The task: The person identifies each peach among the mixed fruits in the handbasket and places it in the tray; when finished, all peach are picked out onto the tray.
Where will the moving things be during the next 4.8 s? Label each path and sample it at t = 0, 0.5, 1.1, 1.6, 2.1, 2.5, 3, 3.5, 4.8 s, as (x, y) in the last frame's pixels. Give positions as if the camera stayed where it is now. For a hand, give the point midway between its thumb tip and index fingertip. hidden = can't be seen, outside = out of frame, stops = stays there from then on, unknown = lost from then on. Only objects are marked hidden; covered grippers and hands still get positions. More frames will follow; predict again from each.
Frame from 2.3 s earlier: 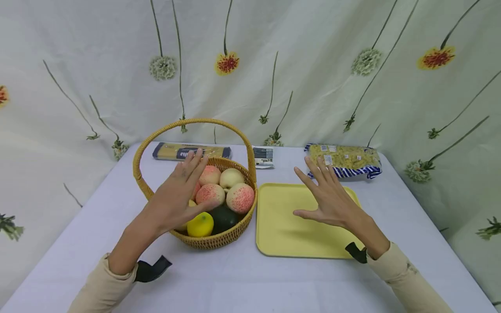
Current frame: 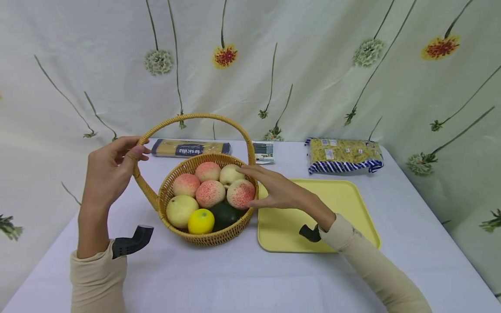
pink and cream peach: (241, 194) (241, 194) (240, 195) (240, 195) (240, 195) (240, 193) (238, 192) (240, 188) (248, 181)
right hand: (232, 187) (225, 189) (225, 193) (228, 192) (228, 192) (226, 190) (223, 188) (224, 189) (236, 177)

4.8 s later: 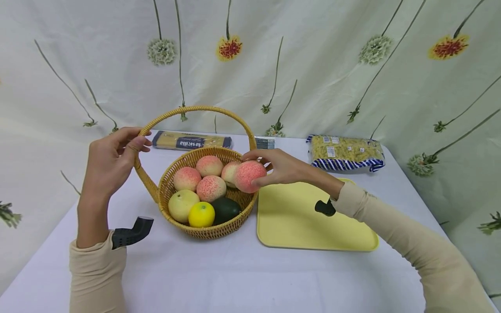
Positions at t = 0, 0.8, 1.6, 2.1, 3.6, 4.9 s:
pink and cream peach: (250, 177) (272, 171) (276, 175) (275, 181) (274, 187) (271, 187)
right hand: (238, 172) (260, 166) (266, 169) (265, 175) (264, 181) (258, 167)

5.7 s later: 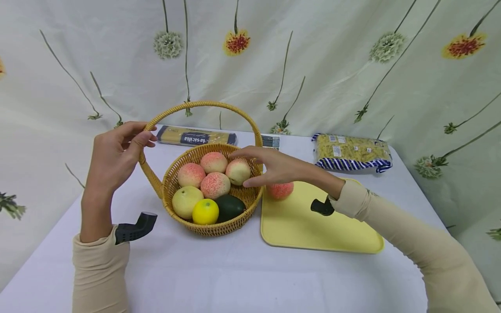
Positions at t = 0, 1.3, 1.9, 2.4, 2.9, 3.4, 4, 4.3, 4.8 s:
pink and cream peach: (215, 186) (215, 186) (214, 185) (215, 185) (216, 188) (217, 188) (216, 185) (216, 181) (227, 182)
right hand: (227, 170) (201, 172) (200, 182) (200, 184) (202, 189) (203, 188) (202, 181) (202, 176) (213, 176)

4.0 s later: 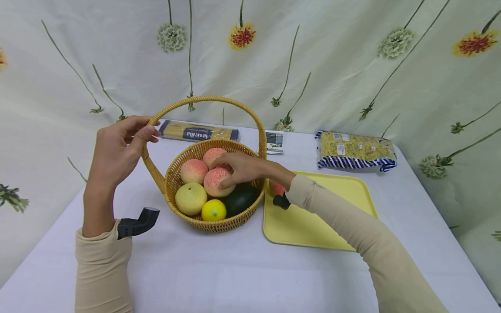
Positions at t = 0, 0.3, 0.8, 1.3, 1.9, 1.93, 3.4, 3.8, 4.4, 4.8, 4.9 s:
pink and cream peach: (219, 182) (219, 178) (230, 179) (250, 176) (267, 177) (268, 177) (306, 176) (313, 175) (317, 181) stops
right hand: (205, 177) (205, 173) (216, 173) (237, 170) (253, 171) (254, 171) (294, 170) (300, 171) (305, 176) stops

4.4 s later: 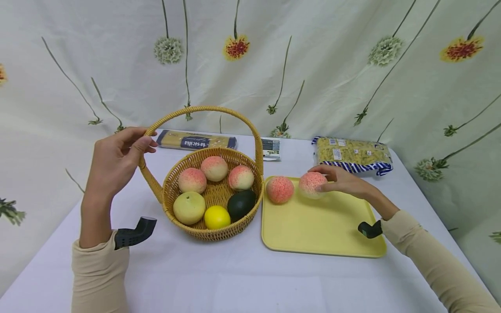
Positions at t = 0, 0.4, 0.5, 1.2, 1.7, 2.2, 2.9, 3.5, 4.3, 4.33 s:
right hand: (302, 181) (302, 183) (302, 184) (303, 185) (303, 186) (302, 185) (303, 184) (296, 175) (247, 179) (246, 179)

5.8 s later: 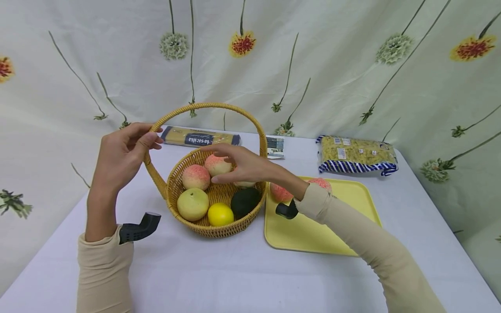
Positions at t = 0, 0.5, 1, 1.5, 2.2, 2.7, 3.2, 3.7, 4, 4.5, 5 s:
right hand: (198, 164) (191, 161) (188, 161) (185, 159) (180, 158) (179, 158) (181, 166) (178, 173) stops

